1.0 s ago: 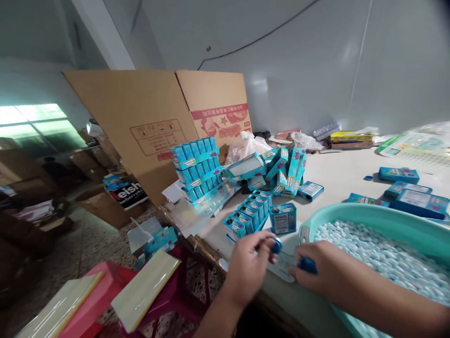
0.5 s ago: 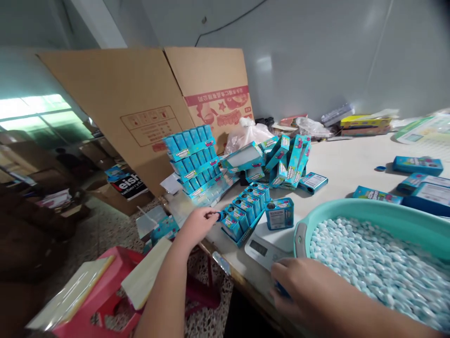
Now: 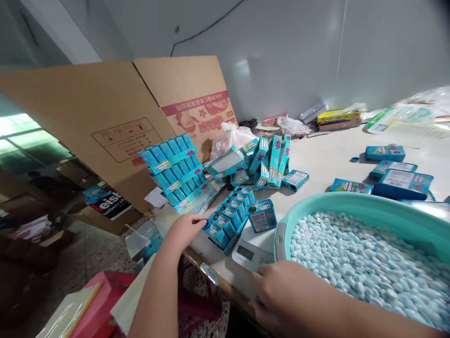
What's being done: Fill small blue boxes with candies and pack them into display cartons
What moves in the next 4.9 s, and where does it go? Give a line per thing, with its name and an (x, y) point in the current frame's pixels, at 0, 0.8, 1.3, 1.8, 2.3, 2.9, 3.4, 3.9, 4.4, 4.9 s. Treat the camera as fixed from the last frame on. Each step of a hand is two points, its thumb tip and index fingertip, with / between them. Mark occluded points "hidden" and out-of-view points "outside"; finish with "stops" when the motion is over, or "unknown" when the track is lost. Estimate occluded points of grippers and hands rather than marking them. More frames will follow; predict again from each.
handful of blue caps: hidden hidden hidden hidden (265, 300) (267, 298) (272, 289) (269, 291) (267, 268) (274, 256)
left hand: (205, 222)/(208, 221) (215, 214)/(214, 214) (220, 217)/(220, 219) (220, 216)/(219, 212) (214, 224)/(212, 222) (213, 224)/(214, 211) (210, 225)/(208, 214) (217, 216)/(216, 211) (244, 260)/(250, 246) (254, 257)/(255, 256)
right hand: (257, 303)/(262, 301) (258, 313)/(263, 307) (257, 311)/(263, 305) (259, 308)/(263, 304) (259, 311)/(264, 304) (257, 309)/(265, 304) (254, 301)/(265, 299) (254, 303)/(265, 300) (249, 275)/(259, 281) (252, 253)/(262, 264)

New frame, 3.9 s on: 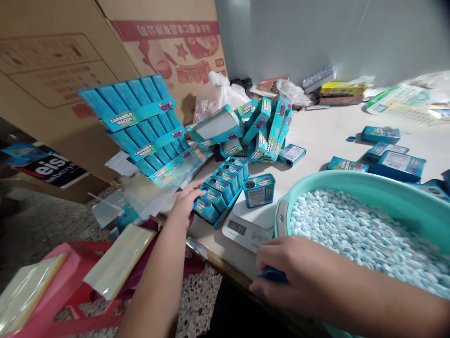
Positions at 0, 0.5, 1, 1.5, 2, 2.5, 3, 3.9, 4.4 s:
handful of blue caps: (274, 275) (274, 252) (281, 239) (280, 241) (277, 242) (287, 243) (288, 238) (290, 230) (287, 231)
round blue cap: hidden hidden (266, 255) (207, 183) (214, 187) (209, 188) (204, 190) stops
left hand: (206, 190)/(204, 184) (244, 242)/(252, 227) (261, 242)/(257, 237) (213, 182)/(215, 182) (223, 184)/(221, 184) (217, 182)/(220, 187) (312, 252)/(307, 236) (223, 167)/(220, 166) unknown
right hand: (258, 289)/(270, 284) (253, 260)/(264, 265) (256, 235)/(266, 247) (254, 247)/(268, 253) (253, 255)/(262, 257) (254, 243)/(265, 256) unknown

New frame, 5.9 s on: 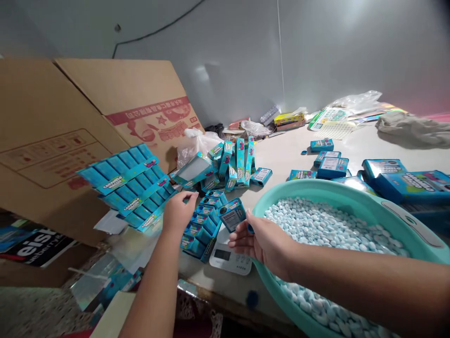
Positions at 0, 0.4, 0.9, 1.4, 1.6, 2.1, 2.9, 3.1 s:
round blue cap: (186, 199) (201, 205) (200, 207) stops
blue cap with white inside: (252, 300) (231, 282) (231, 282) (231, 282) (231, 282) (231, 282) (231, 282) (233, 285)
left hand: (198, 195)/(198, 199) (206, 203)/(209, 202) (199, 203)/(205, 199) (246, 235)/(249, 227) (231, 226)/(233, 225) (212, 191)/(206, 194) (207, 214)/(209, 208) (232, 287)/(238, 281)
right hand: (246, 211)/(239, 229) (238, 213)/(233, 238) (237, 207)/(233, 241) (242, 210)/(229, 224) (242, 206)/(232, 228) (230, 228)/(224, 244) (228, 243)/(227, 254) (228, 240)/(226, 251)

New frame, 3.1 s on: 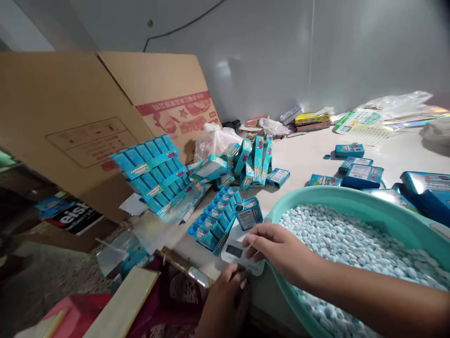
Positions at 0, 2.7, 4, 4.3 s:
display carton filled with blue tins: (216, 219) (195, 220) (197, 226) (197, 226)
empty blue display carton: (209, 169) (209, 169) (196, 161) (195, 171)
round blue cap: (192, 229) (171, 229) (171, 230) hidden
round blue cap: (200, 220) (181, 219) (180, 221) hidden
round blue cap: (214, 204) (196, 202) (194, 205) hidden
left hand: (241, 284)/(247, 279) (191, 241)/(175, 227) (190, 147)/(194, 133) unknown
right hand: (245, 238)/(241, 249) (299, 261)/(294, 244) (302, 255)/(296, 240) (315, 275)/(295, 244)

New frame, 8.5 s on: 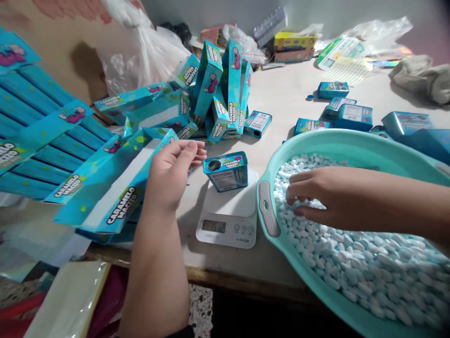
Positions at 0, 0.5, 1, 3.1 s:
left hand: (196, 140)/(204, 145) (205, 144)/(210, 149) (200, 141)/(207, 149) (199, 142)/(205, 151)
right hand: (294, 206)/(298, 213) (294, 210)/(293, 209) (301, 195)/(303, 202) unknown

